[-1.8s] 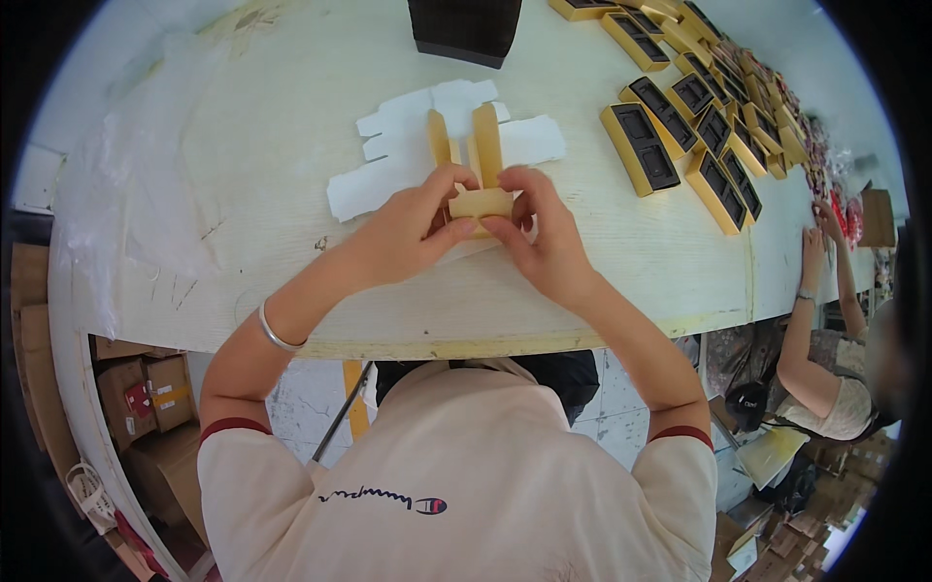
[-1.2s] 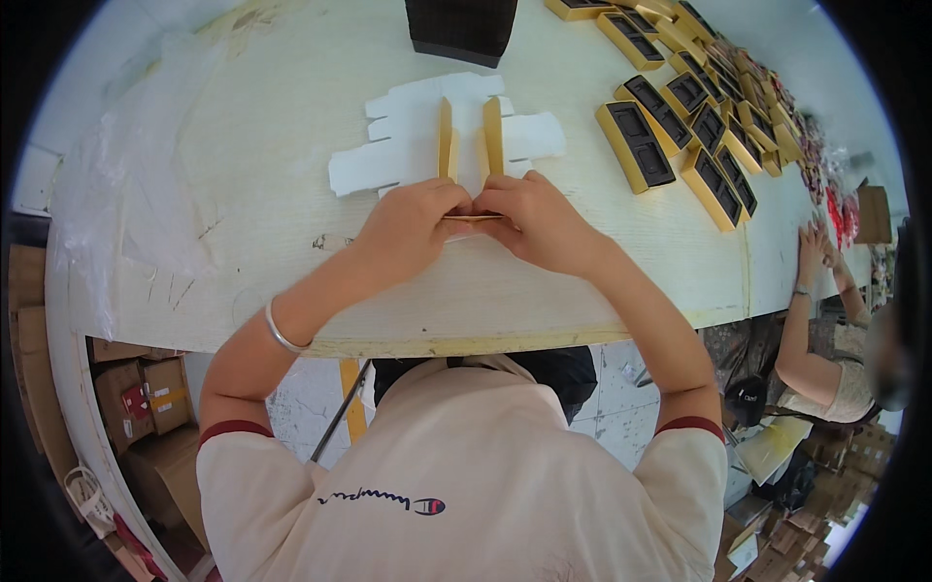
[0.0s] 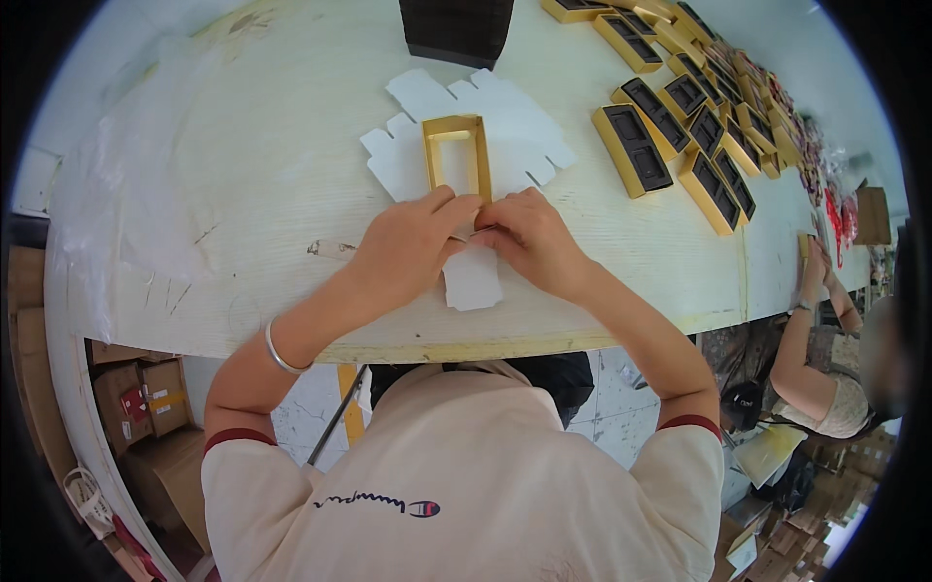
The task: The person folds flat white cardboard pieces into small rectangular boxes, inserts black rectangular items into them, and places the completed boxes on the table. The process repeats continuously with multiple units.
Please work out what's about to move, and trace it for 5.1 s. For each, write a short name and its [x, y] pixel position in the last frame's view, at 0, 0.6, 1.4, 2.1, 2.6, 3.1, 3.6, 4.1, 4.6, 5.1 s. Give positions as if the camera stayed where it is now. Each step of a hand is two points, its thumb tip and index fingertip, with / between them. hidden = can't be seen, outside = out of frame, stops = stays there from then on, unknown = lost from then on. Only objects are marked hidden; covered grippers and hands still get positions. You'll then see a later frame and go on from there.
gold cardboard box (first): [459, 175] [456, 165] [459, 138] [461, 126] [457, 154] [460, 162] [445, 169] [457, 176] [457, 193] [474, 197]
black plastic tray insert (first): hidden hidden hidden hidden hidden hidden outside outside [520, 201] [476, 185]
left hand: [463, 246]/[463, 229] [450, 224]/[445, 214] [455, 193]/[459, 160] [449, 178]/[442, 163] [451, 217]/[445, 211] [459, 231]/[436, 204] [414, 219]/[406, 151] [420, 221]/[416, 161] [426, 231]/[401, 216] [435, 230]/[451, 155]
right hand: [478, 239]/[483, 229] [505, 250]/[470, 225] [482, 200]/[474, 178] [466, 187]/[468, 179] [482, 170]/[485, 161] [493, 126]/[500, 126] outside outside [514, 163]/[547, 185] [483, 149]/[511, 133]

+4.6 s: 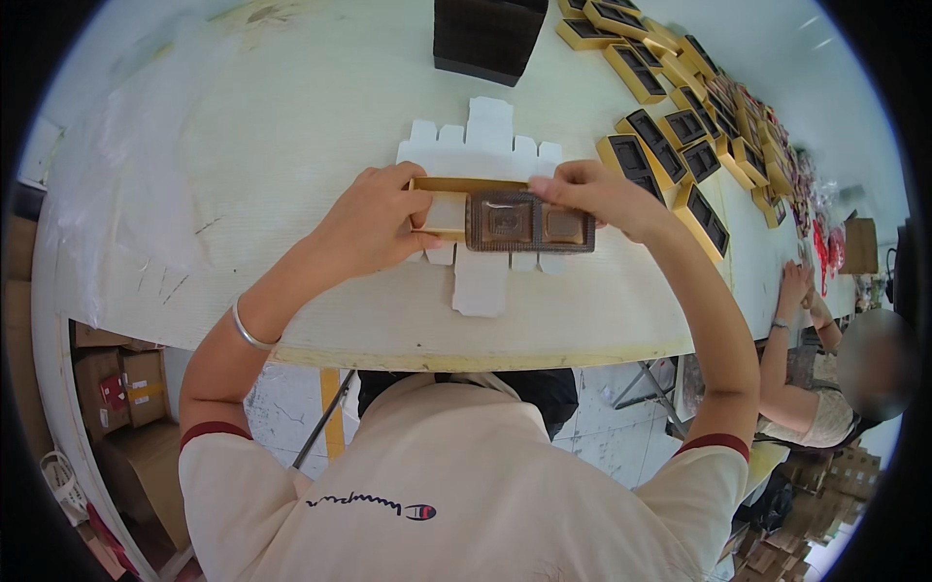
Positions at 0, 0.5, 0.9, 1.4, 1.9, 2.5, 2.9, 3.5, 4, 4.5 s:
gold cardboard box (first): [469, 208] [486, 213] [494, 208] [490, 216] [488, 204] [483, 204] [614, 170] [625, 167] stops
black plastic tray insert (first): [530, 221] [489, 202] [501, 200] [492, 210] [491, 202] [486, 201] [621, 162] [633, 163] stops
gold cardboard box (second): [484, 169] [484, 169] [484, 169] [484, 169] [484, 169] [484, 169] [473, 207] [473, 211] [471, 213] [472, 198]
left hand: [433, 243]/[410, 226] [442, 242]/[465, 171] [443, 233]/[475, 169] [460, 234]/[483, 165] [479, 243]/[503, 176] [458, 231]/[484, 164] [443, 289]/[465, 206] [425, 330]/[452, 277] [444, 296]/[446, 265] [449, 249]/[456, 230]
right hand: [526, 184]/[552, 207] [497, 168]/[522, 154] [546, 220]/[542, 193] [537, 247]/[519, 207] [518, 263]/[506, 234] [496, 253]/[505, 231] [631, 203]/[637, 191] [513, 249]/[514, 201] [518, 287]/[505, 255] [512, 262]/[508, 243]

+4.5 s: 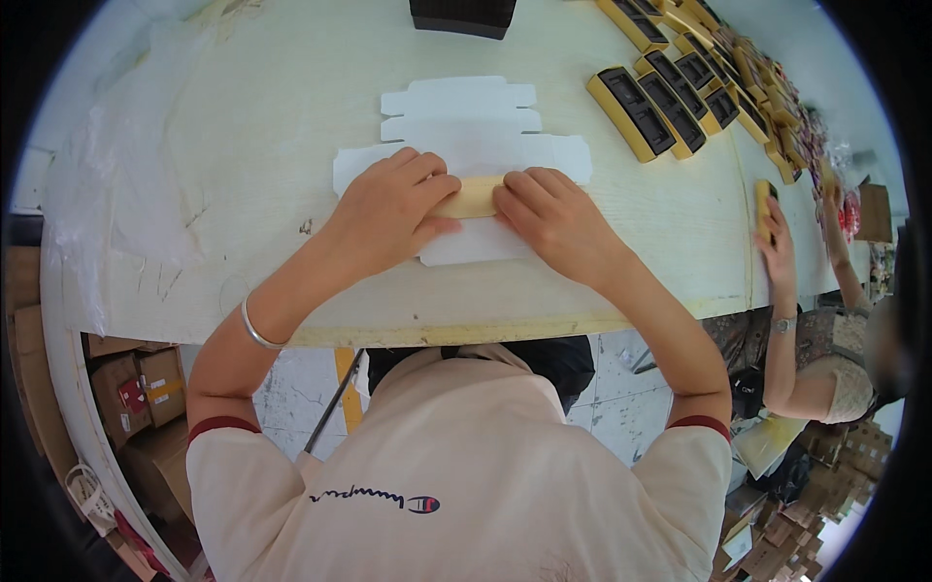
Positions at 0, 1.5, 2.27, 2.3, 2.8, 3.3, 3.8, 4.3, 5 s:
gold cardboard box (second): [463, 157] [473, 169] [468, 140] [466, 139] [470, 154] [466, 179] [463, 159] [451, 153] [447, 150]
left hand: [443, 213]/[449, 192] [483, 131]/[464, 88] [451, 178]/[454, 171] [452, 171]/[453, 165] [431, 141]/[435, 121] [438, 240]/[455, 202] [473, 225]/[461, 196] [449, 213]/[450, 207] [455, 196]/[453, 159]
right hand: [513, 223]/[506, 203] [535, 212]/[532, 201] [503, 178]/[499, 171] [501, 170]/[498, 166] [477, 205]/[471, 194] [505, 237]/[500, 212] [482, 221]/[484, 191] [506, 278]/[465, 218] [475, 214]/[474, 204]

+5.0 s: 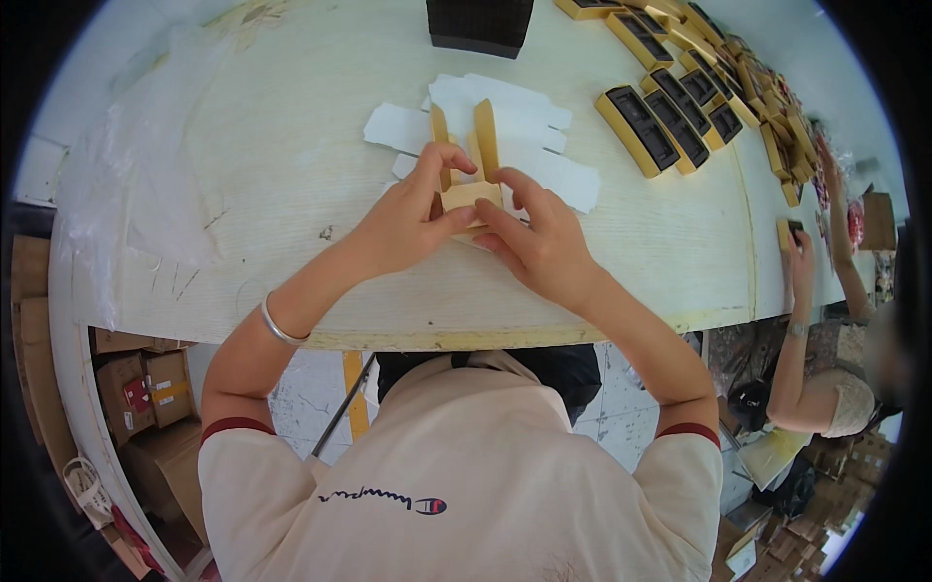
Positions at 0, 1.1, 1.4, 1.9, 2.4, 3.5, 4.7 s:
gold cardboard box (second): [466, 163] [472, 203] [472, 206] [462, 182] [469, 183] [474, 167] [521, 213]
left hand: [471, 208]/[469, 172] [438, 257]/[451, 222] [434, 267]/[443, 241] [466, 251]/[464, 241] [471, 242]/[467, 230] [456, 235]/[447, 224] [473, 252]/[492, 173]
right hand: [489, 226]/[489, 215] [520, 248]/[490, 221] [526, 255]/[504, 239] [493, 259]/[485, 222] [499, 257]/[492, 229] [488, 239]/[476, 226] outside

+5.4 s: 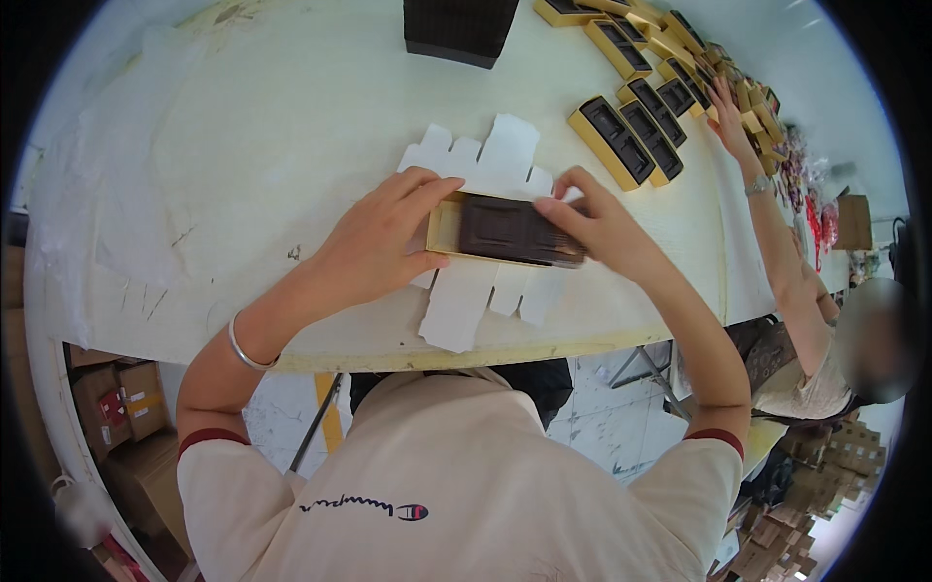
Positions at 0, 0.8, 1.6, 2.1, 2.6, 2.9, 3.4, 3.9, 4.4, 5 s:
gold cardboard box (second): [488, 228] [511, 230] [497, 216] [494, 222] [670, 105] [666, 117] stops
black plastic tray insert (second): [521, 231] [493, 222] [466, 213] [462, 216] [673, 96] hidden hidden hidden hidden hidden
white and gold cardboard box blank: [481, 271] [481, 271] [481, 271] [481, 271] [463, 227] [465, 260] [459, 233] [445, 241] [441, 239] [435, 214]
left hand: [437, 261]/[461, 184] [486, 280]/[466, 167] [483, 271]/[490, 179] [463, 240]/[459, 123] [441, 358]/[450, 249] [429, 343]/[454, 249] [422, 318]/[429, 273] [422, 318]/[420, 304] [426, 304]/[425, 276] [423, 255]/[418, 248]
right hand: [533, 201]/[555, 202] [549, 256]/[523, 218] [512, 291]/[504, 218] [487, 289]/[493, 218] [679, 130]/[709, 101] [491, 304]/[493, 238] [471, 338]/[473, 274] [496, 299]/[497, 290] [488, 302]/[476, 274] [487, 261]/[484, 258]

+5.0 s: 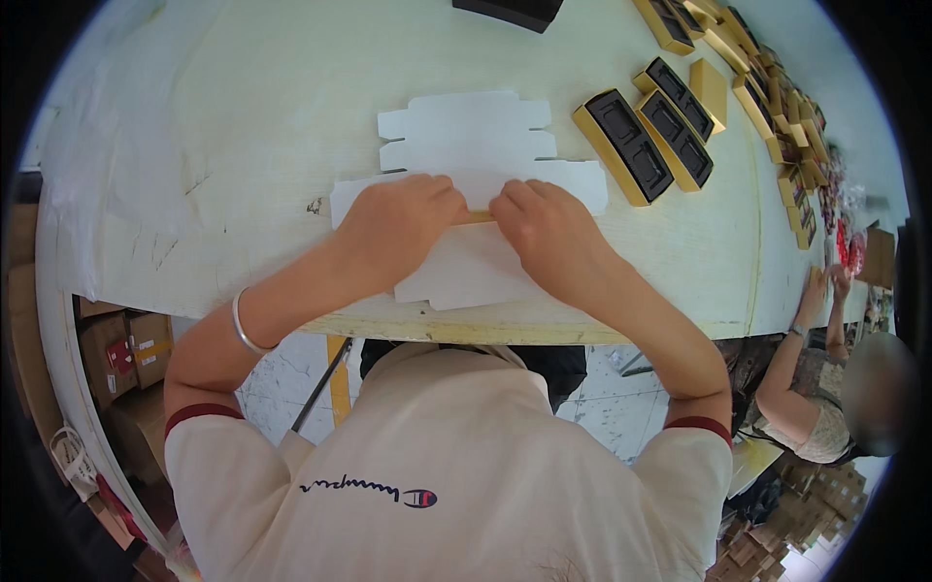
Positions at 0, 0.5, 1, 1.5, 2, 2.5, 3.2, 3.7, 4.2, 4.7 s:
white and gold cardboard box blank: [469, 178] [494, 92] [485, 207] [477, 180] [485, 165] [501, 171] [485, 198] [475, 166] [475, 177] [475, 163]
left hand: [451, 219]/[446, 212] [487, 269]/[462, 135] [494, 163]/[499, 152] [458, 254]/[460, 231] [461, 201]/[462, 195] [451, 152]/[454, 133] [445, 272]/[462, 248] [478, 241]/[476, 233] [471, 254]/[474, 242] [480, 244]/[484, 223]
right hand: [518, 234]/[516, 230] [523, 214]/[527, 196] [547, 299]/[546, 279] [496, 210]/[502, 202] [519, 202]/[515, 192] [485, 236]/[472, 206] [504, 266]/[507, 252] [525, 275]/[499, 211] [506, 250]/[505, 214] [506, 256]/[500, 236]

